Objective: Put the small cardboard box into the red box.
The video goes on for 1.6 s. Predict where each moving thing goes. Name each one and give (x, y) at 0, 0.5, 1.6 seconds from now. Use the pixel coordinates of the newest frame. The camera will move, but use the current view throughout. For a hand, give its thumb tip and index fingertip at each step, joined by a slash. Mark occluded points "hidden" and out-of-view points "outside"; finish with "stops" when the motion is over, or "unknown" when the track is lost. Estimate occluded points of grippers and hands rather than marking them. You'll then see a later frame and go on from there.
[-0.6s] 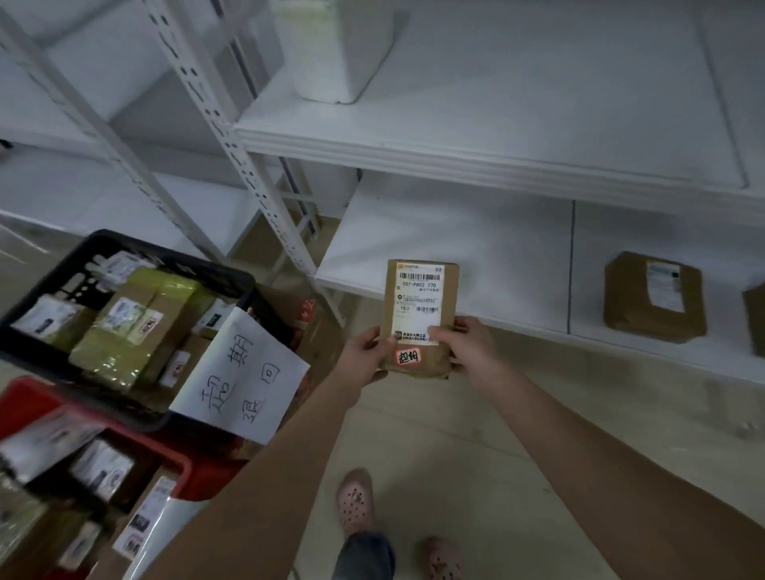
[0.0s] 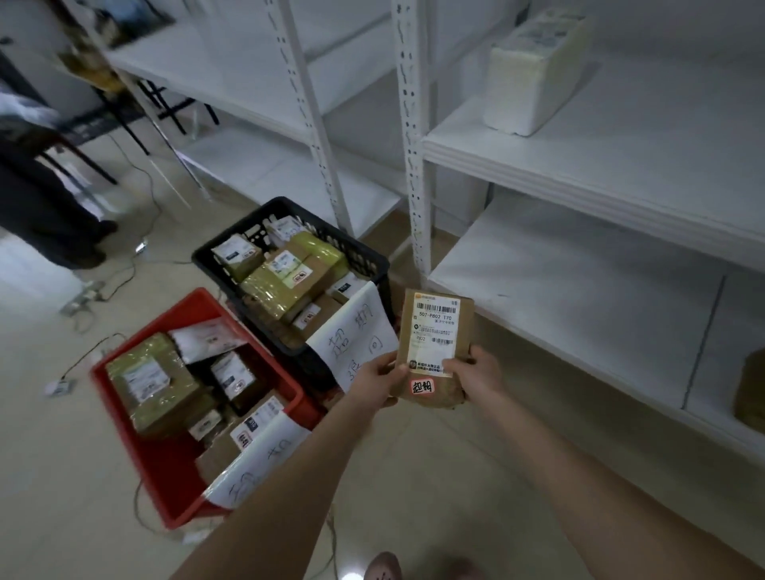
small cardboard box with white shipping label: (435, 346) (258, 376) (209, 366)
left hand: (409, 365)/(406, 355) (240, 413)/(237, 402) (213, 400)/(196, 370)
right hand: (444, 365)/(448, 350) (277, 384)/(277, 369) (235, 385)/(221, 360)

